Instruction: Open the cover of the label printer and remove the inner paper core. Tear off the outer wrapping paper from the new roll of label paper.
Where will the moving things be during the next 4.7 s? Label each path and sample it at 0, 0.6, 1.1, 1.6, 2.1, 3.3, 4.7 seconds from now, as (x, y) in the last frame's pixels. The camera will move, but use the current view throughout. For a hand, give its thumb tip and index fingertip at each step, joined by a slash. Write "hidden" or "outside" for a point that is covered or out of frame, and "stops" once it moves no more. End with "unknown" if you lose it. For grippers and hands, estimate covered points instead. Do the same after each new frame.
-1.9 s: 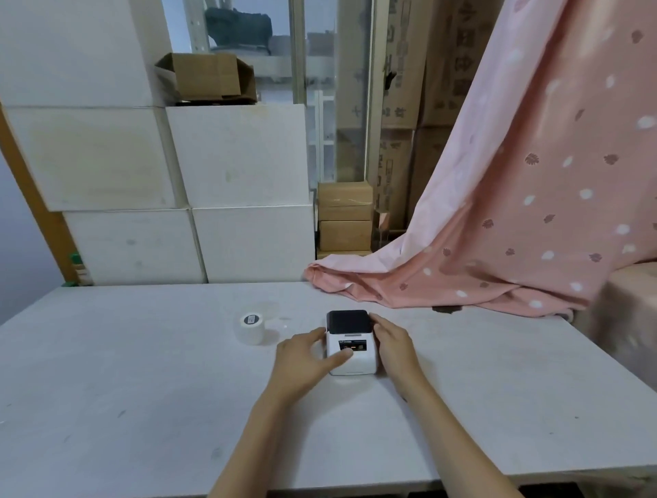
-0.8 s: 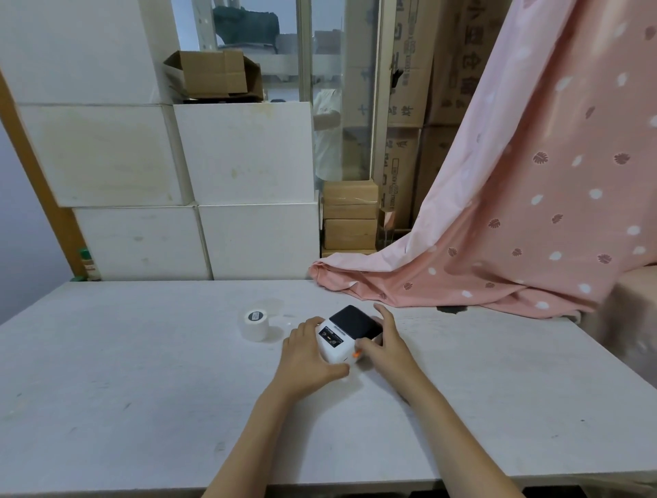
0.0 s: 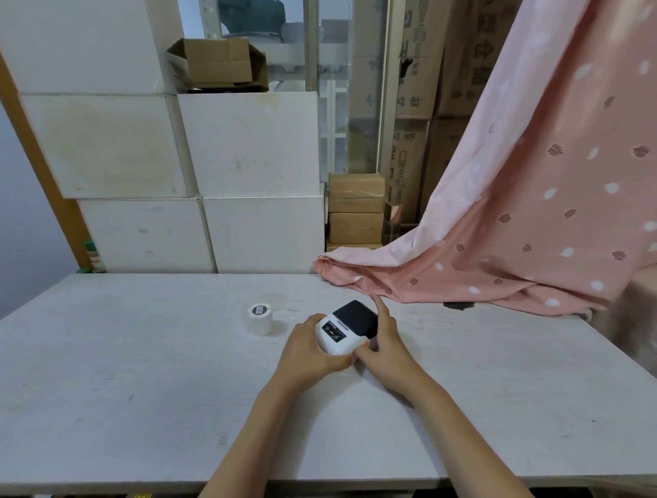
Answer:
white label printer with black cover: (346, 329) (352, 335) (351, 338) (354, 334) (370, 355) (363, 354) (354, 354)
thin white paper core: hidden hidden hidden hidden (386, 313) (357, 318) hidden
left hand: (352, 357)/(336, 324) (353, 367)/(342, 328) (353, 369)/(344, 330) (362, 370)/(335, 322) (364, 390)/(357, 345) (342, 366)/(347, 347) (259, 328)/(259, 307)
right hand: (359, 347)/(369, 289) (365, 367)/(359, 293) (374, 350)/(355, 305) (385, 313)/(391, 320) (379, 316)/(371, 308) (357, 319)/(358, 318) (315, 267)/(313, 265)

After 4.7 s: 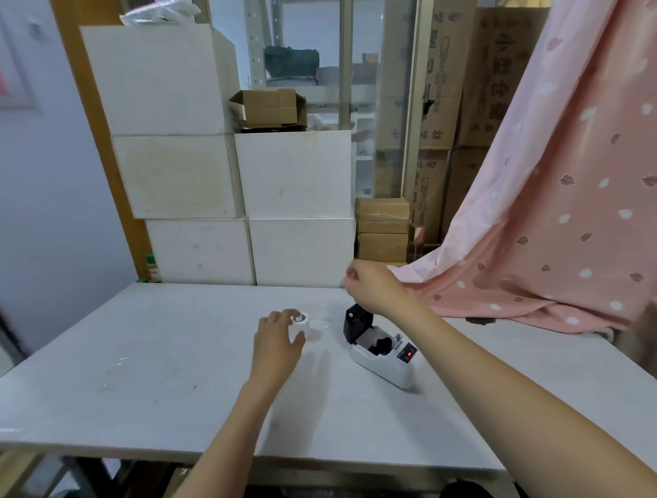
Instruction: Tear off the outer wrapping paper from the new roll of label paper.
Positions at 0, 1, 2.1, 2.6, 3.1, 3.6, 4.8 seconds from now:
roll of white label paper: (299, 325) (294, 317) (336, 313) (357, 289) (376, 307) (386, 314) (386, 316)
left hand: (301, 332)/(300, 315) (279, 329)/(288, 311) (337, 303)/(342, 308) (370, 295)/(359, 275) (388, 323)/(390, 288) (398, 330)/(392, 297) (398, 331)/(390, 300)
right hand: (351, 280)/(348, 279) (298, 324)/(304, 311) (352, 324)/(325, 294) (374, 297)/(361, 287) (367, 309)/(376, 319) (376, 319)/(371, 314) (374, 313)/(374, 318)

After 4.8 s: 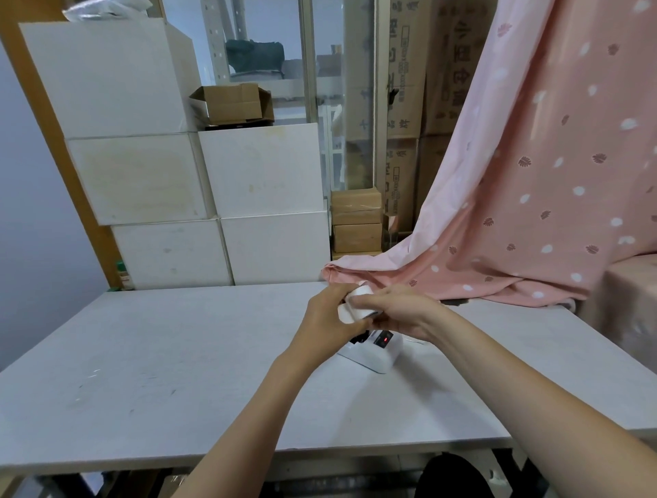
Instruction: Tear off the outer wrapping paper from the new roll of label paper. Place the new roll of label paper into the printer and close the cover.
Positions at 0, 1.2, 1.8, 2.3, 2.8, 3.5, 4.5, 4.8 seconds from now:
roll of white label paper: (358, 304) (346, 299) (351, 305) (359, 308) (358, 310) (368, 305) (359, 323) (354, 332)
left hand: (372, 318)/(363, 288) (347, 295)/(353, 295) (350, 300)/(363, 303) (359, 309)/(366, 308) (357, 317)/(363, 315) (360, 315)/(366, 314) (354, 353)/(354, 339) (352, 353)/(349, 345)
right hand: (348, 302)/(348, 307) (358, 296)/(348, 287) (355, 305)/(358, 288) (367, 308)/(367, 294) (367, 309)/(365, 293) (373, 303)/(367, 286) (363, 318)/(355, 304) (360, 330)/(347, 321)

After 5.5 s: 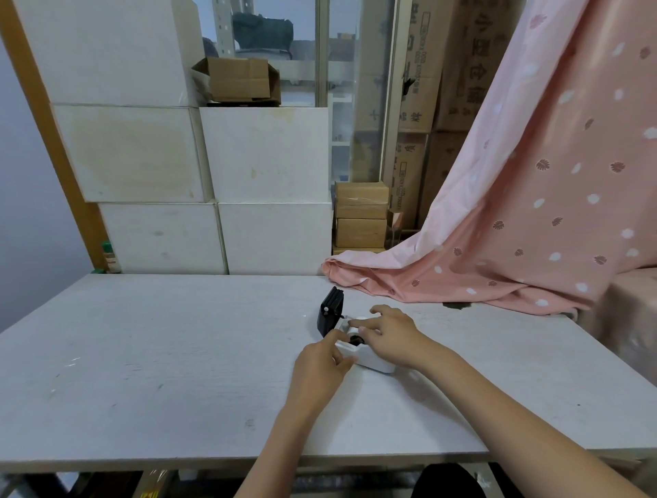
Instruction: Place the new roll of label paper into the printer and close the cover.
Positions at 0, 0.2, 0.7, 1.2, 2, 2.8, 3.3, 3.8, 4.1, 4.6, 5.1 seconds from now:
left hand: (355, 354)/(351, 336) (353, 353)/(348, 337) (354, 355)/(355, 326) (355, 354)/(356, 327) (353, 355)/(354, 324) (322, 334)/(317, 314) (336, 335)/(331, 300) (344, 344)/(348, 305) (355, 350)/(360, 313) (365, 361)/(370, 325) (371, 362)/(372, 326)
right hand: (361, 324)/(347, 321) (365, 329)/(348, 317) (378, 316)/(364, 306) (379, 313)/(381, 320) (377, 322)/(385, 322) (390, 325)/(397, 324) (409, 335)/(408, 333) (421, 339)/(417, 338) (422, 337)/(418, 335) (418, 331)/(414, 332) (408, 321)/(408, 323)

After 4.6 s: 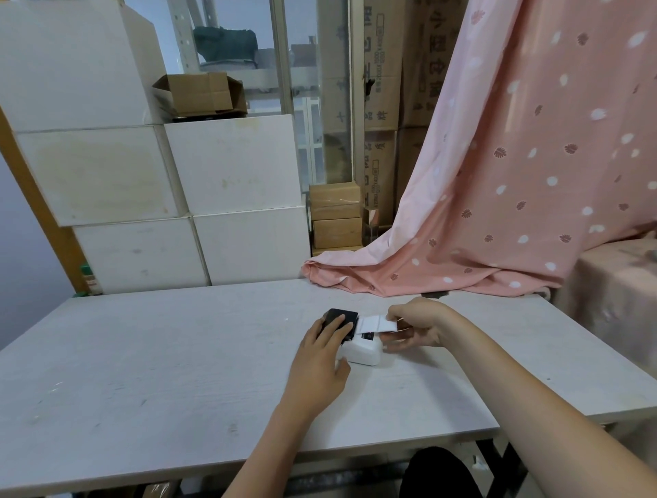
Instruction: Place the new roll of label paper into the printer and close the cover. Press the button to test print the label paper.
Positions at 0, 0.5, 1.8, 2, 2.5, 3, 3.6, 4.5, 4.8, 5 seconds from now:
left hand: (344, 357)/(347, 321) (350, 357)/(349, 322) (326, 335)/(326, 322) (322, 333)/(327, 314) (322, 333)/(330, 312) (324, 333)/(329, 312) stops
right hand: (393, 323)/(390, 325) (383, 315)/(383, 316) (367, 334)/(366, 328) (355, 335)/(357, 328) (356, 333)/(341, 314) (347, 332)/(351, 311) (350, 335)/(352, 316) (357, 342)/(342, 320) stops

